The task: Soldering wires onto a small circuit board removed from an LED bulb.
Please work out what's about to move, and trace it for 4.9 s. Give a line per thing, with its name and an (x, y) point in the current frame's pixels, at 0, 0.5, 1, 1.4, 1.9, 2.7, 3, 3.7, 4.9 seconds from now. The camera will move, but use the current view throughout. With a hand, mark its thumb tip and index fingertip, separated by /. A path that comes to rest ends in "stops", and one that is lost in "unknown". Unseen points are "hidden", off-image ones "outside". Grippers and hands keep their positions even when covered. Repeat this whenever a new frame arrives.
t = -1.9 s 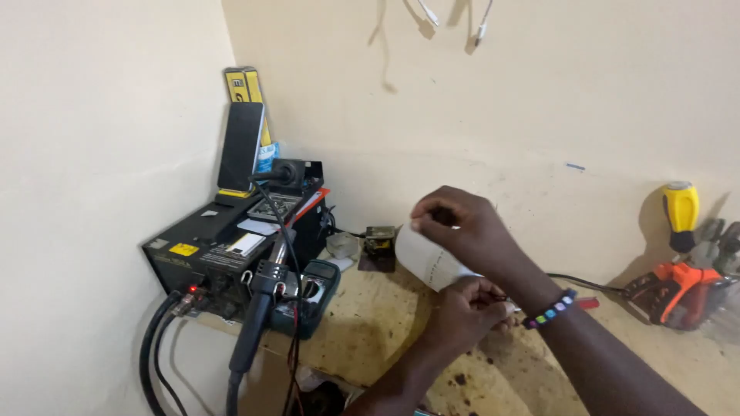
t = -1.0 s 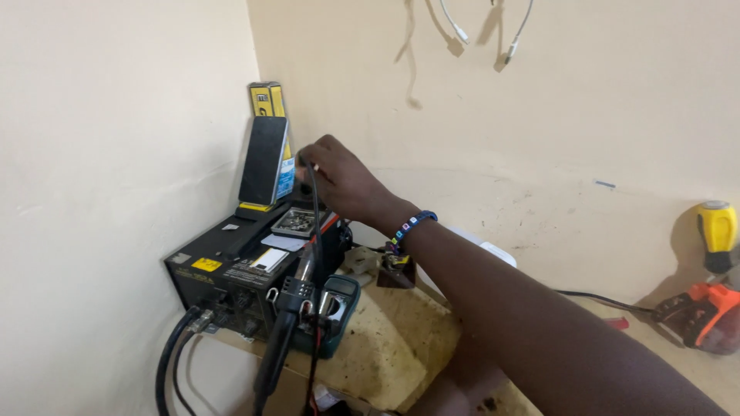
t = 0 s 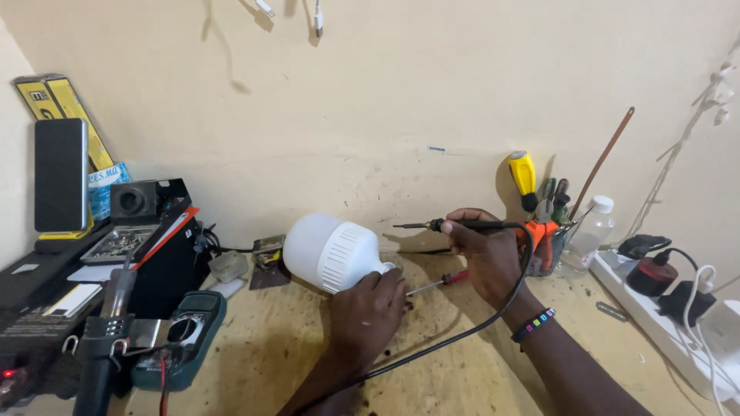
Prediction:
black soldering iron: (458, 224) (452, 225) (450, 228) (449, 233) (450, 227) (445, 230) (445, 230) (450, 232) (443, 236)
left hand: (402, 284)/(399, 272) (374, 273)/(374, 262) (380, 259)/(381, 244) (371, 261)/(371, 244) (377, 260)/(376, 245) (376, 262)/(376, 250) stops
right hand: (445, 226)/(450, 221) (447, 214)/(449, 220) (430, 223)/(439, 226) (434, 227)/(442, 228) (436, 223)/(444, 220) (434, 226)/(440, 227) (434, 226)/(439, 226) (445, 235)/(450, 229) (441, 245)/(443, 235)

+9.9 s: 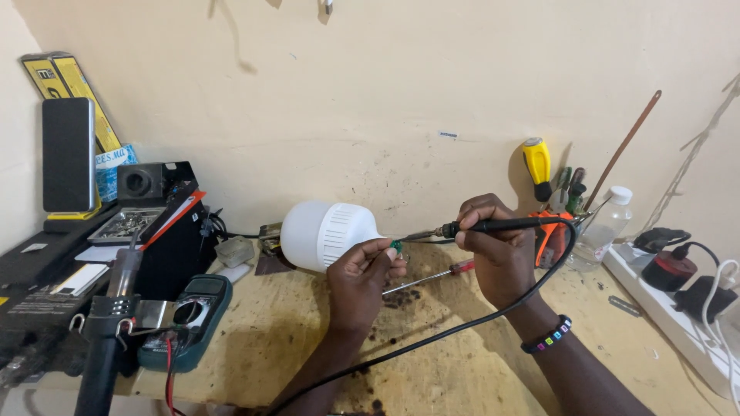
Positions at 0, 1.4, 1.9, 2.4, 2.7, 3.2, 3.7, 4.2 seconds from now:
black soldering iron: (465, 228) (463, 228) (464, 228) (470, 214) (445, 225) (424, 232) stops
right hand: (453, 236)/(463, 226) (449, 235)/(457, 225) (451, 233)/(459, 224) (458, 220)/(468, 208) (427, 229)/(430, 214) (403, 255)/(406, 224) (402, 256)/(407, 228) (402, 257)/(406, 232)

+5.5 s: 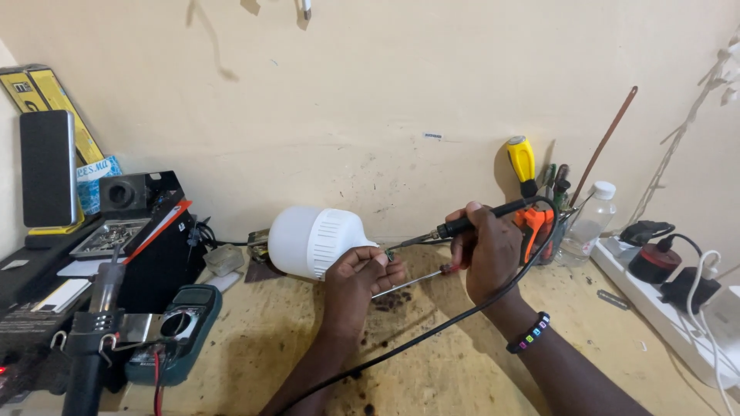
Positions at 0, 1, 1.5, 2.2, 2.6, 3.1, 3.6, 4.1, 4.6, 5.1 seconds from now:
left hand: (386, 257)/(385, 258) (396, 270)/(389, 266) (395, 271)/(391, 265) (397, 267)/(390, 256) (384, 262)/(379, 245) (392, 265)/(392, 255) stops
right hand: (478, 205)/(447, 228) (467, 214)/(446, 226) (465, 214)/(446, 227) (466, 215)/(447, 226) (475, 212)/(454, 222) (468, 209)/(450, 219) stops

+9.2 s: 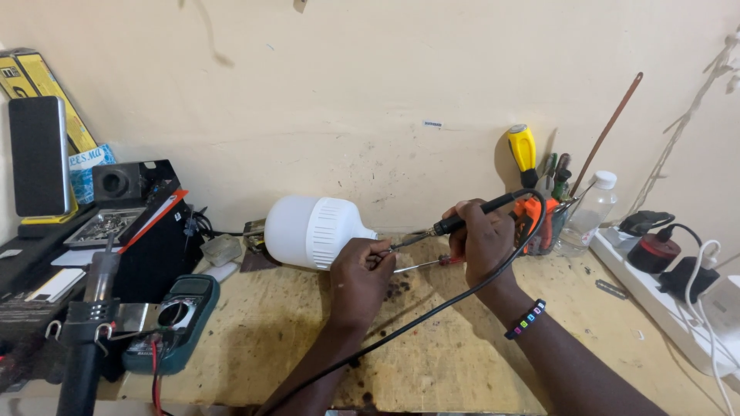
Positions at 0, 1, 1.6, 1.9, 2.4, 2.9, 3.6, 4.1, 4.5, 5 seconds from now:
black soldering iron: (458, 221) (457, 221) (457, 221) (458, 221) (458, 221) (457, 222) (457, 222) (457, 222) (458, 222) (458, 203)
right hand: (464, 203)/(445, 216) (463, 204)/(443, 215) (463, 203)/(444, 216) (463, 204)/(445, 216) (463, 204)/(446, 216) (463, 205)/(445, 216) (462, 203)/(444, 215) (463, 203)/(446, 215) (464, 204)/(445, 215) (455, 197)/(443, 195)

